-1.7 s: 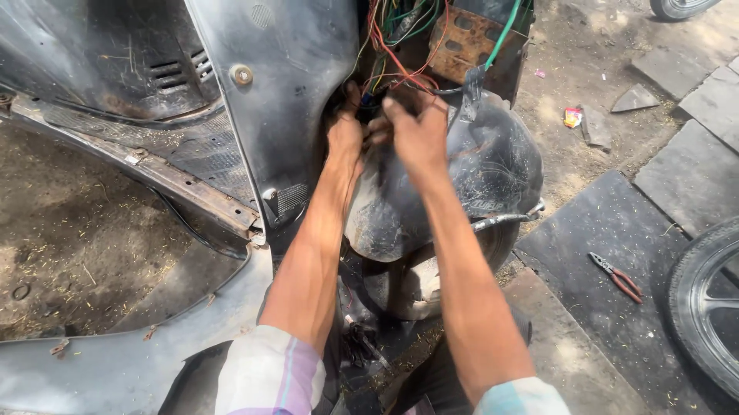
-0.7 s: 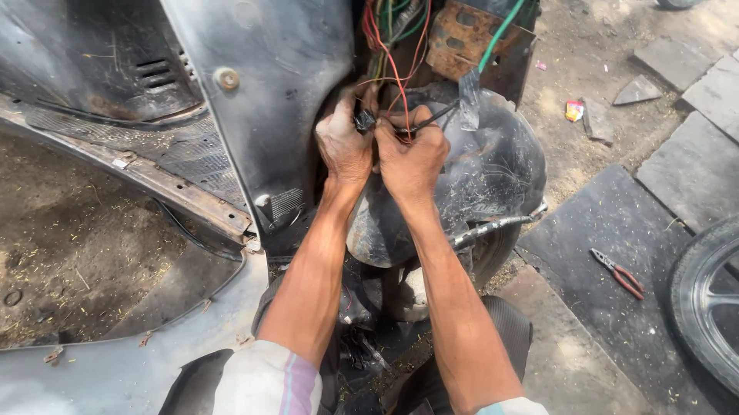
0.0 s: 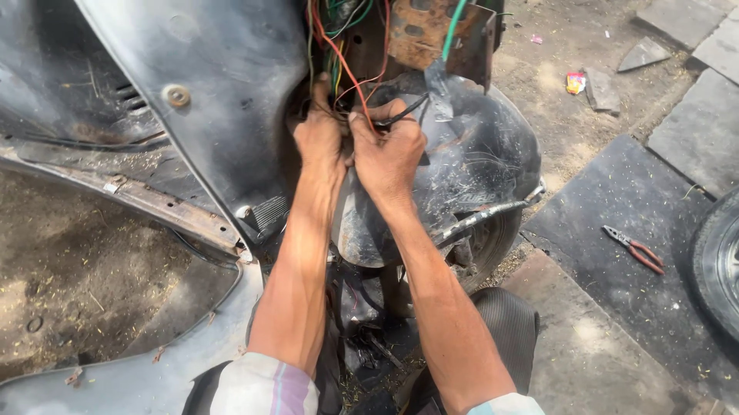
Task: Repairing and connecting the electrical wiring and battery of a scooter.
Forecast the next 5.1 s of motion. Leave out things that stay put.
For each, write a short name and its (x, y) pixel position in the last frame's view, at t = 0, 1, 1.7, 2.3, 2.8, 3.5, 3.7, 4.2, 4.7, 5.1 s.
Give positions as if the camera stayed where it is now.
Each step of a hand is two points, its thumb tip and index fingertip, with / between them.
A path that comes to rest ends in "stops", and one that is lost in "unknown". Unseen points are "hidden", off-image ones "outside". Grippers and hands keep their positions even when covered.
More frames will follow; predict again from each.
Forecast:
multicoloured wiring harness: (344, 69) (353, 49) (355, 42) (349, 40) (346, 40) (352, 41) (353, 38) (345, 39) (348, 45) (343, 35)
left hand: (323, 77)/(339, 102) (344, 79)/(344, 82) (336, 75)/(352, 76) (330, 76)/(341, 79) (348, 85)/(341, 70) (337, 86)/(342, 72) (342, 94)/(347, 72) (329, 95)/(324, 101) (329, 119)/(332, 137) (331, 125)/(334, 142)
right hand: (356, 110)/(365, 123) (363, 67)/(367, 64) (358, 63)/(363, 58) (355, 58)/(362, 64) (342, 83)/(345, 58) (361, 61)/(359, 58) (360, 58)/(356, 54) (342, 70)/(345, 69) (341, 73)/(341, 78) (340, 68)/(341, 72)

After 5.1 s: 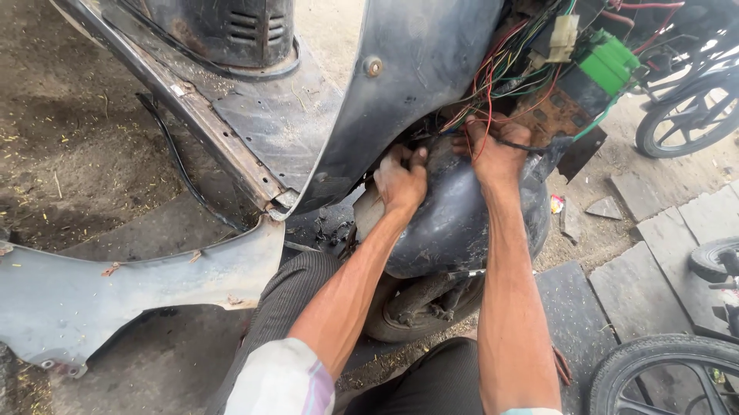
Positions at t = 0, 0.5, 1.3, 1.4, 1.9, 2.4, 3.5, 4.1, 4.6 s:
multicoloured wiring harness: (485, 95) (477, 93) (473, 94) (473, 95) (469, 87) (497, 91) (507, 94) (490, 107) (482, 93)
left hand: (423, 149)/(413, 163) (426, 116)/(405, 129) (412, 128)/(408, 143) (411, 134)/(407, 146) (412, 117)/(390, 116) (426, 127)/(419, 122) (437, 147)/(444, 119) (446, 138)/(450, 124) (455, 117)/(457, 137)
right hand: (470, 115)/(466, 118) (464, 115)/(459, 115) (464, 112)/(456, 110) (465, 110)/(457, 109) (472, 181)/(473, 168) (451, 137)/(452, 141) (455, 143)/(455, 145) (475, 172)/(492, 150) (477, 186)/(509, 165)

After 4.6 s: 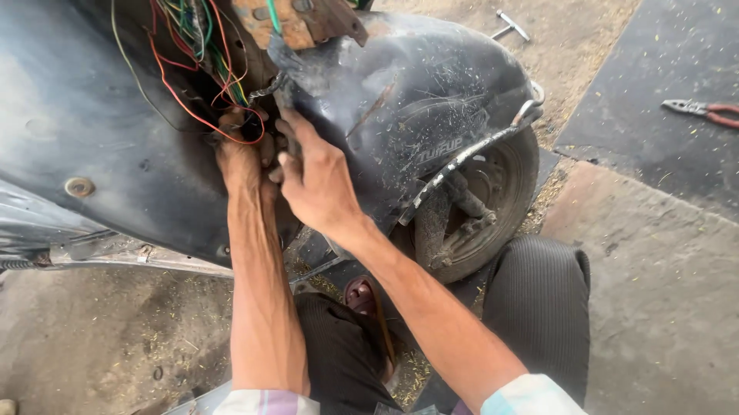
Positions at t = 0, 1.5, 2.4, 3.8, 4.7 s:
multicoloured wiring harness: (217, 69) (238, 71) (252, 69) (249, 69) (256, 44)
left hand: (233, 110)/(258, 116) (261, 117)/(264, 103) (250, 105)/(258, 94) (251, 110)/(259, 98) (258, 105)/(256, 88)
right hand: (287, 152)/(286, 102) (256, 104)/(258, 94) (269, 92)/(265, 92) (254, 124)/(246, 87) (247, 86)/(253, 78)

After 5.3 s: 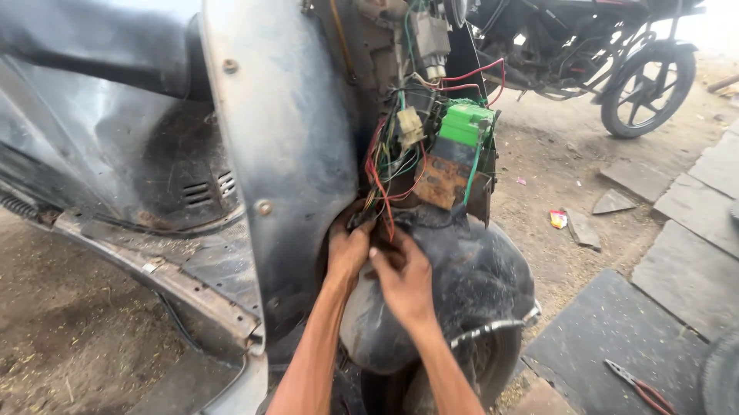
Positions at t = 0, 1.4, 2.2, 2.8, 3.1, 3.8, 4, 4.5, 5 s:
multicoloured wiring harness: (381, 190) (317, 151) stops
left hand: (369, 222)/(365, 203) (429, 114)/(440, 138) (402, 84)/(359, 105) unknown
right hand: (374, 249)/(386, 225) (668, 373)/(642, 349) (538, 50)/(515, 89) (566, 32)/(548, 45) (556, 42)/(542, 29) (528, 7)/outside outside/(438, 11) (390, 100)/(371, 112) (400, 23)/(381, 39)

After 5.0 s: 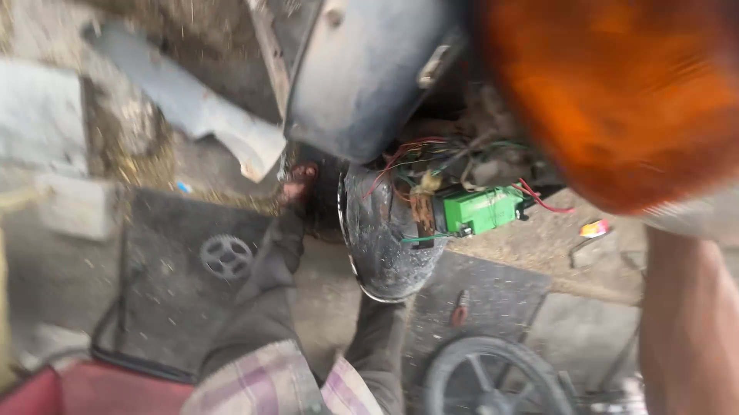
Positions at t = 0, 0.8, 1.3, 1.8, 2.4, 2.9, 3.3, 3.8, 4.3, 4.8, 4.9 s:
multicoloured wiring harness: (410, 161) (410, 161) (392, 204) (376, 242) (394, 243) (386, 255) (387, 238) (375, 242) (385, 237) hidden hidden
left hand: (287, 186)/(289, 172) (321, 193)/(323, 186) (397, 261)/(399, 242) (428, 238)/(441, 228) (451, 242)/(449, 224) (453, 252)/(444, 237) (444, 243)/(461, 229) (416, 246)/(432, 224) (442, 232)/(437, 215) (431, 220)/(419, 212) (411, 208)/(409, 204)
right hand: (580, 140)/(562, 128) (559, 197)/(547, 182) (566, 196)/(559, 175) (531, 234)/(524, 225) (543, 254)/(528, 237) (549, 257)/(543, 238) (556, 250)/(538, 232) (548, 234)/(543, 227) (561, 218)/(560, 210) (492, 206)/(486, 195) (480, 172)/(471, 165)

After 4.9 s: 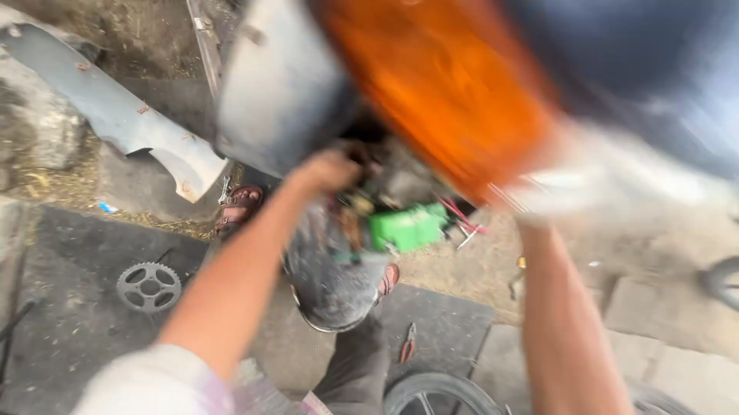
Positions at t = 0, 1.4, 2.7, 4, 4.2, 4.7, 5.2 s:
left hand: (371, 170)/(369, 168) (396, 73)/(397, 80) (406, 72)/(413, 80) (398, 77)/(396, 74) (390, 77)/(392, 71) (350, 75)/(345, 62) (327, 82)/(322, 69)
right hand: (434, 125)/(426, 121) (378, 84)/(379, 79) (396, 60)/(380, 68) unknown

